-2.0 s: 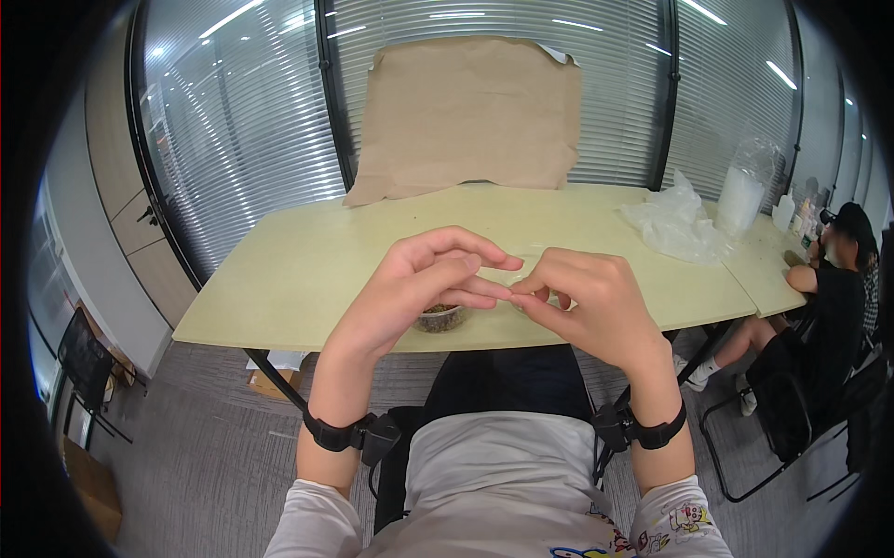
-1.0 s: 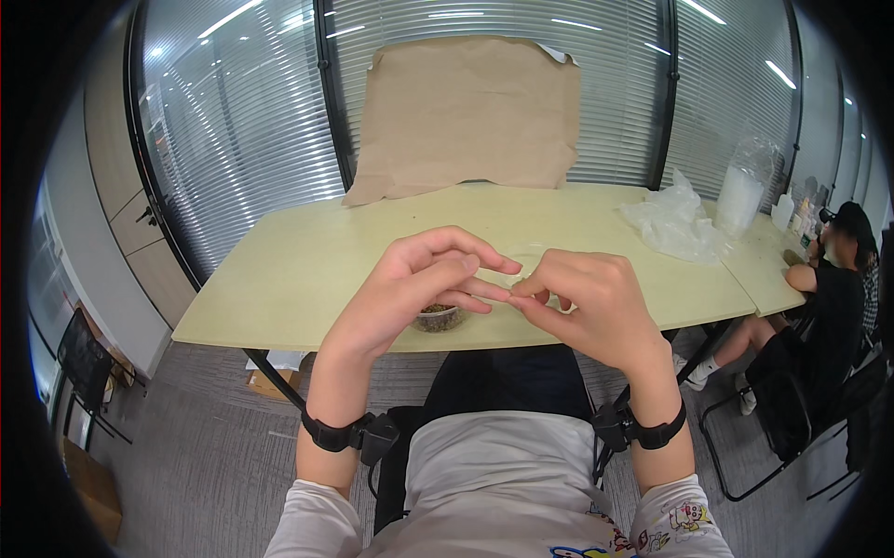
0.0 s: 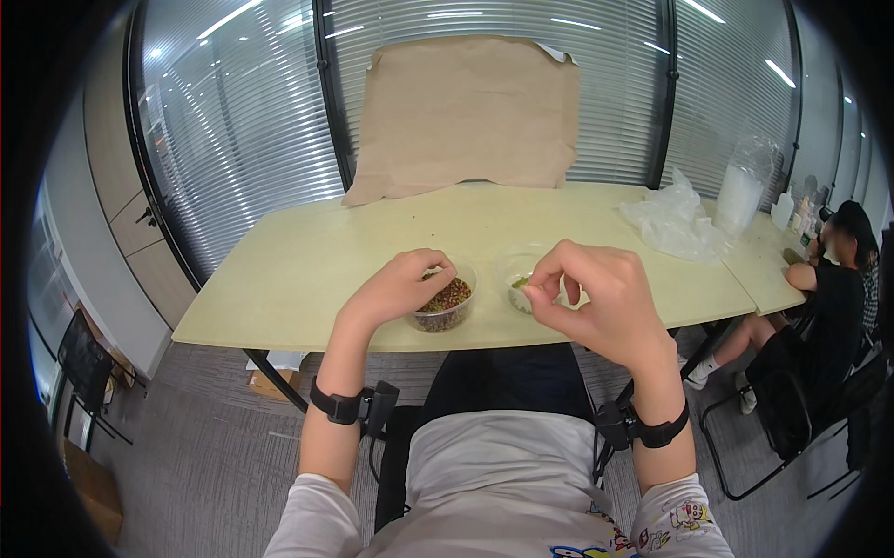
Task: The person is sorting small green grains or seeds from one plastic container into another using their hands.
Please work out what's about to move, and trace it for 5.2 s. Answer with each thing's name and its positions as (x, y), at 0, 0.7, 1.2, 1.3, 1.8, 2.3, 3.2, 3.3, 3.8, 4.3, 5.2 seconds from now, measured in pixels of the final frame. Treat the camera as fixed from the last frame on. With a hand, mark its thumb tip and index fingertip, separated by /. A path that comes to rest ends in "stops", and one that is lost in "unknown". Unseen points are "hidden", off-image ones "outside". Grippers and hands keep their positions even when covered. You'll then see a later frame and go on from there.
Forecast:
clear plastic tub of mixed grains: (439, 297) (442, 292) (471, 288) (492, 289) (483, 294) (489, 292) (466, 288) stops
left hand: (452, 272)/(448, 274) (485, 309)/(460, 299) (470, 315)/(442, 312) (472, 304)/(444, 303) (459, 319)/(433, 315) (457, 314)/(433, 318) (472, 316)/(431, 328) stops
right hand: (533, 290)/(550, 286) (530, 293)/(553, 292) (513, 306)/(528, 302) (495, 342)/(513, 336) outside outside/(469, 557) (562, 318)/(578, 317) (560, 325)/(576, 325) (548, 328)/(566, 327) stops

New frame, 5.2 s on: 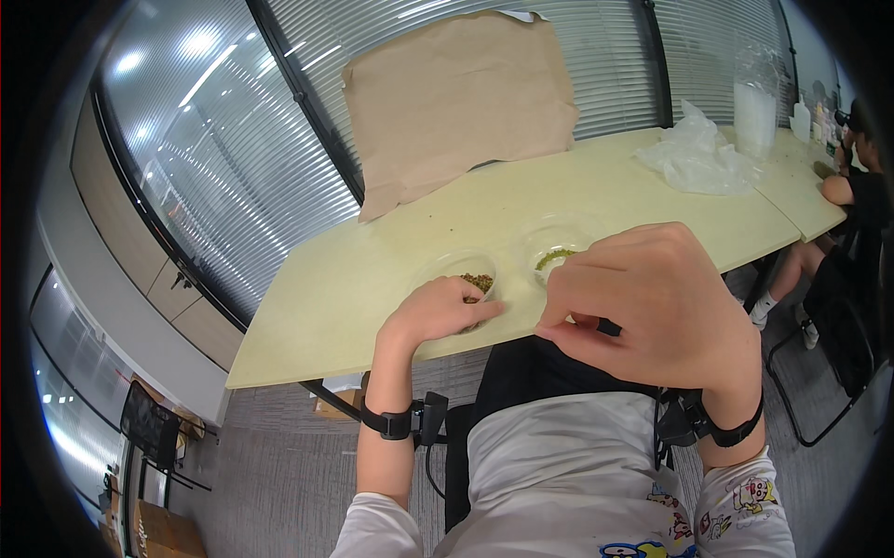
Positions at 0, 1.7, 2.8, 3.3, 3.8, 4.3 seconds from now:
right hand: (563, 319)/(579, 318) (562, 320)/(576, 315) (585, 225)/(588, 225) (592, 226)/(587, 220) (582, 241)/(583, 236) (581, 245)/(583, 241)

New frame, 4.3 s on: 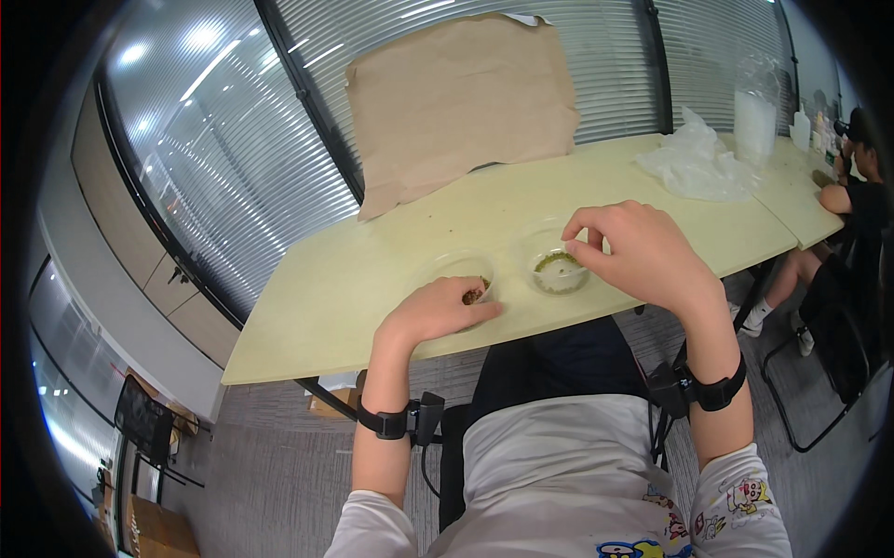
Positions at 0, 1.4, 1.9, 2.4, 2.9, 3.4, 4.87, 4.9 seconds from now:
left hand: (499, 309)/(470, 317) (429, 221)/(461, 258) (411, 212)/(458, 245) (389, 208)/(457, 237) (394, 213)/(469, 239) (396, 209)/(465, 233) (403, 210)/(490, 250) (403, 211)/(490, 252)
right hand: (580, 248)/(582, 244) (574, 258)/(575, 253) (571, 264)/(573, 257) (569, 266)/(571, 261) (570, 266)/(574, 268) (559, 275)/(544, 258) (545, 272)/(536, 262) (544, 268)/(539, 261)

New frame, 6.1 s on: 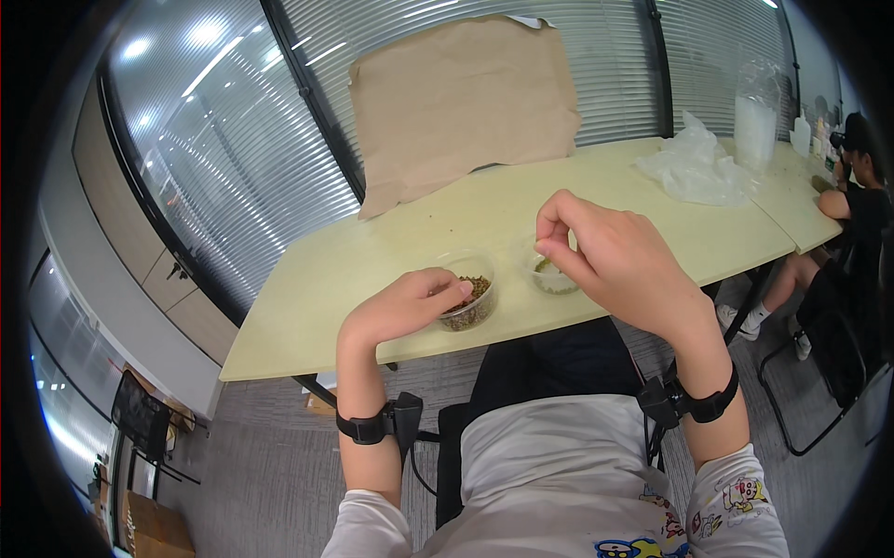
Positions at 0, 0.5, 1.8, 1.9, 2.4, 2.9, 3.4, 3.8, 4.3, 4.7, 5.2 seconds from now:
left hand: (471, 287)/(459, 301) (475, 291)/(466, 313) (484, 343)/(481, 304) (480, 343)/(481, 303) (475, 339)/(472, 306) (481, 337)/(467, 310) (483, 336)/(466, 315) (482, 334)/(465, 316) (483, 331)/(465, 315) (488, 333)/(472, 312) (488, 342)/(470, 310)
right hand: (549, 247)/(559, 232) (547, 250)/(555, 237) (549, 256)/(556, 251) (549, 257)/(556, 252) (544, 265)/(553, 254) (544, 268)/(555, 260) (544, 271)/(552, 261) (544, 273)/(551, 264) (543, 271)/(556, 269) stops

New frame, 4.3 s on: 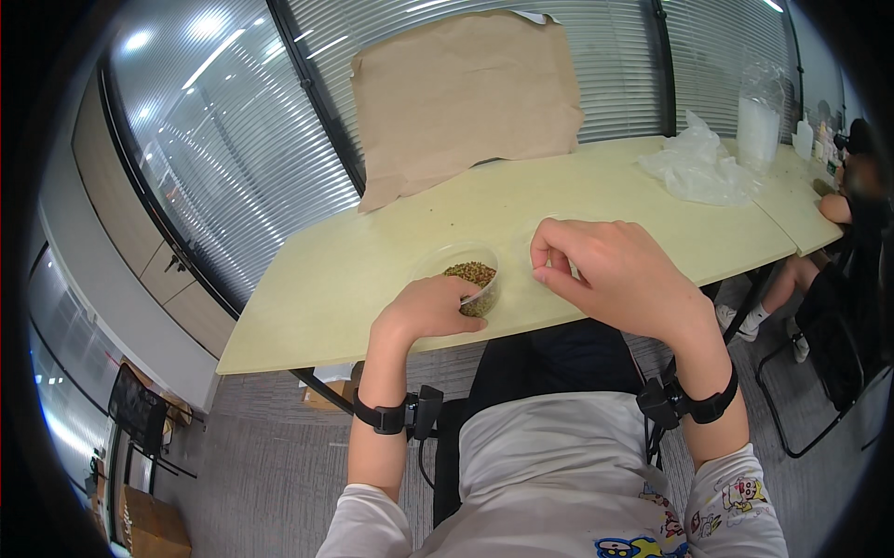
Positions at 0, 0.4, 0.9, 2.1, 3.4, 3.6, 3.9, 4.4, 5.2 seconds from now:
left hand: (484, 326)/(466, 310) (489, 328)/(473, 307) (489, 337)/(472, 305) (491, 301)/(476, 293) (383, 195)/(451, 225) (375, 194)/(443, 212) (368, 195)/(439, 206) (396, 197)/(458, 208) (421, 203)/(469, 213)
right hand: (548, 266)/(561, 265) (548, 265)/(563, 265) (550, 267)/(564, 265) (550, 272)/(561, 266) (570, 227)/(573, 231) (573, 225)/(572, 225) (575, 210)/(575, 217) (568, 207)/(582, 213) (573, 232)/(576, 202)

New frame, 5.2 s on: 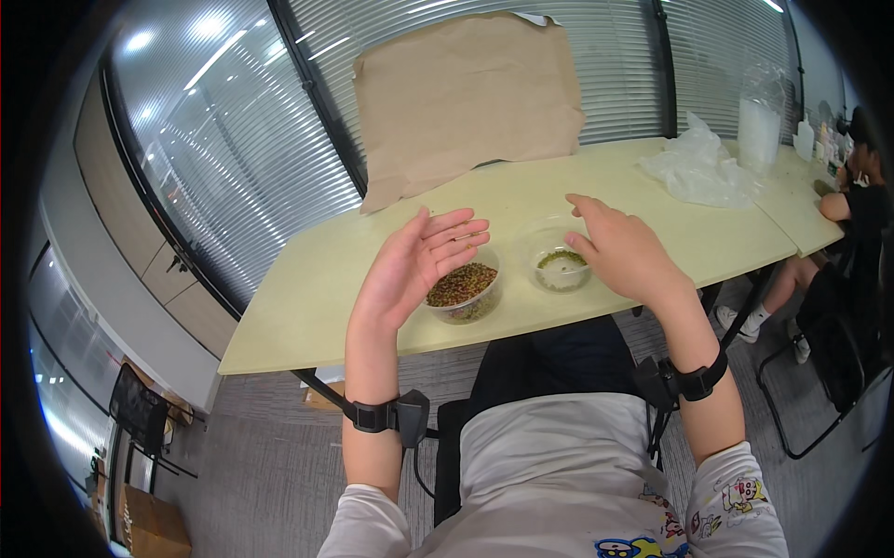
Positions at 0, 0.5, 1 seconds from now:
left hand: (421, 204)/(469, 214) (466, 239)/(479, 218) (503, 245)/(514, 223)
right hand: (573, 233)/(575, 203) (565, 248)/(562, 221) (560, 250)/(557, 229)

